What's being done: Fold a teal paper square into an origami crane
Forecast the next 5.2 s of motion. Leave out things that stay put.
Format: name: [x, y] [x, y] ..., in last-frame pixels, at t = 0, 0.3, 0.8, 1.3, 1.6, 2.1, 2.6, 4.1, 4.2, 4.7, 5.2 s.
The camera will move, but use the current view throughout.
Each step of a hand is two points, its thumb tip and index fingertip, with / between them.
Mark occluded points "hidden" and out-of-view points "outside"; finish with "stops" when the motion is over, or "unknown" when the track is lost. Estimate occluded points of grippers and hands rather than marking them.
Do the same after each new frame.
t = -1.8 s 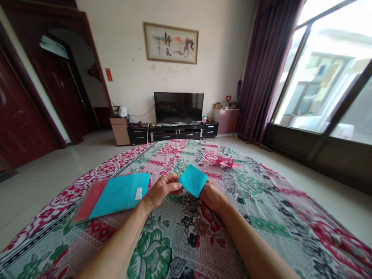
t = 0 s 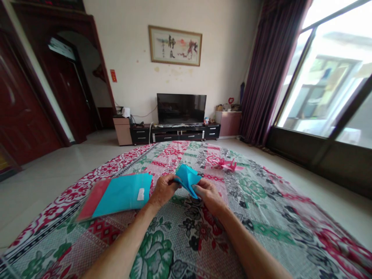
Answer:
folded teal origami paper: [188, 179] [190, 175] [191, 176] [189, 174] [188, 171] [190, 171] [187, 170] [187, 175] [188, 176] stops
left hand: [178, 184]/[182, 184] [183, 178]/[180, 170] [185, 179]/[186, 183] [183, 179]/[183, 183] [181, 176]/[180, 179] [183, 179]/[183, 179] [184, 180]/[183, 180] [187, 184]/[187, 186] [187, 184]/[187, 187] [186, 186]/[189, 189] [185, 187]/[190, 189]
right hand: [192, 186]/[189, 186] [193, 184]/[192, 187] [193, 183]/[193, 188] [195, 182]/[193, 180] [197, 179]/[194, 178] [196, 180]/[197, 176] [195, 180]/[196, 175] [194, 186]/[193, 187] [194, 185]/[193, 187] [195, 186]/[194, 187] [194, 188]/[190, 190]

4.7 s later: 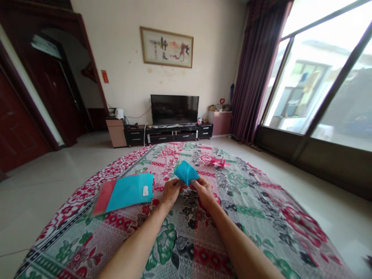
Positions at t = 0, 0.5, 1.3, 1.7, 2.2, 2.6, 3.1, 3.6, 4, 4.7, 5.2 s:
left hand: [184, 181]/[186, 183] [183, 182]/[187, 183] [184, 180]/[186, 180] [183, 180]/[175, 166] [184, 178]/[181, 174] [182, 179]/[180, 174] [184, 179]/[180, 169] [183, 177]/[182, 178] [185, 178]/[183, 179] [186, 178]/[183, 179] [186, 178]/[183, 182]
right hand: [192, 180]/[190, 181] [191, 182]/[188, 184] [194, 181]/[191, 184] [194, 180]/[193, 182] [193, 181]/[192, 184] [192, 182]/[191, 184] [191, 184]/[190, 187] [190, 183]/[188, 183] [189, 183]/[187, 183] [189, 181]/[191, 171] [188, 184]/[190, 182]

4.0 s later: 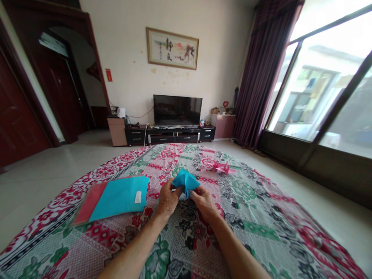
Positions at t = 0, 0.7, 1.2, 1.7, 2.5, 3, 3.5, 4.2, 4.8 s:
folded teal origami paper: [186, 182] [186, 181] [188, 182] [189, 184] [191, 180] [194, 179] [194, 178] [185, 177] [181, 175]
left hand: [184, 185]/[181, 186] [185, 185]/[182, 186] [185, 186]/[181, 190] [185, 184]/[182, 190] [185, 183]/[185, 181] [186, 185]/[188, 189] [188, 189]/[191, 184] [180, 180]/[180, 186] [177, 179]/[177, 184]
right hand: [188, 192]/[186, 191] [188, 190]/[191, 177] [187, 193]/[189, 190] [187, 193]/[188, 189] [190, 190]/[189, 185] [192, 187]/[190, 183] [191, 186]/[189, 184] [193, 183]/[192, 183] [182, 190]/[183, 191]

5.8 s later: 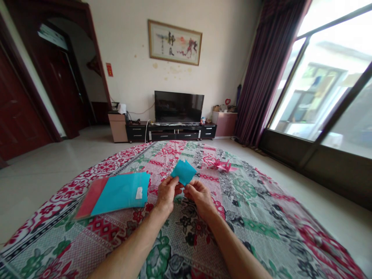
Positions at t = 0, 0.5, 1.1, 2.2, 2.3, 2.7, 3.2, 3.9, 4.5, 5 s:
folded teal origami paper: [184, 172] [188, 175] [190, 180] [188, 184] [188, 184] [188, 185] [189, 183] [191, 184] stops
left hand: [181, 176]/[180, 180] [182, 179]/[182, 185] [184, 186]/[186, 185] [187, 185]/[190, 181] [187, 185]/[189, 181] [187, 185]/[190, 181] [187, 184]/[188, 176] [186, 182]/[189, 178] stops
right hand: [186, 185]/[188, 185] [193, 181]/[190, 178] [196, 184]/[194, 182] [193, 184]/[189, 182] stops

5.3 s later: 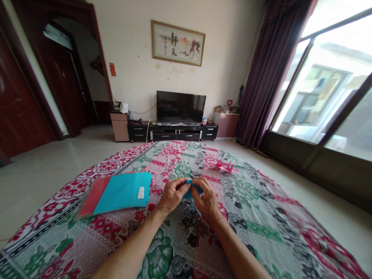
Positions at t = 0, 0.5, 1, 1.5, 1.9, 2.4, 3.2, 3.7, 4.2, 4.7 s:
left hand: [190, 185]/[194, 181] [189, 184]/[193, 183] [185, 181]/[188, 181] [184, 180]/[186, 180] [185, 181]/[187, 180] [183, 179]/[183, 181] [185, 181]/[186, 181] [186, 181]/[186, 183] [188, 183]/[187, 183] [188, 184]/[186, 186]
right hand: [194, 187]/[190, 186] [193, 188]/[191, 184] [194, 186]/[195, 180] [196, 185]/[194, 180] [196, 185]/[194, 183] [198, 185]/[195, 182] [199, 184]/[196, 183] stops

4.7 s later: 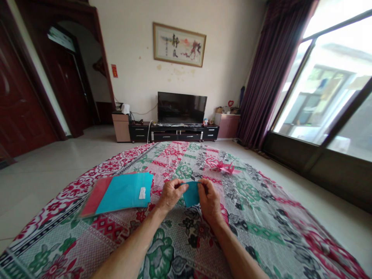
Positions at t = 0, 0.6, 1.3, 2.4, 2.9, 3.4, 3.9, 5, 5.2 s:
folded teal origami paper: [191, 194] [192, 195] [187, 198] [190, 190] [187, 194] [189, 193] [191, 193] [195, 189] [197, 188]
left hand: [189, 185]/[187, 187] [186, 183]/[186, 192] [189, 186]/[189, 189] [190, 185]/[187, 179] [189, 186]/[186, 191] [189, 186]/[189, 190] [190, 186]/[192, 189] [194, 191]/[194, 180] [201, 199]/[198, 177]
right hand: [199, 185]/[198, 184] [199, 185]/[198, 186] [192, 190]/[191, 192] [199, 182]/[196, 184] [194, 187]/[192, 185] [192, 186]/[191, 186] [192, 185]/[192, 185] [204, 179]/[204, 179] [208, 179]/[207, 179]

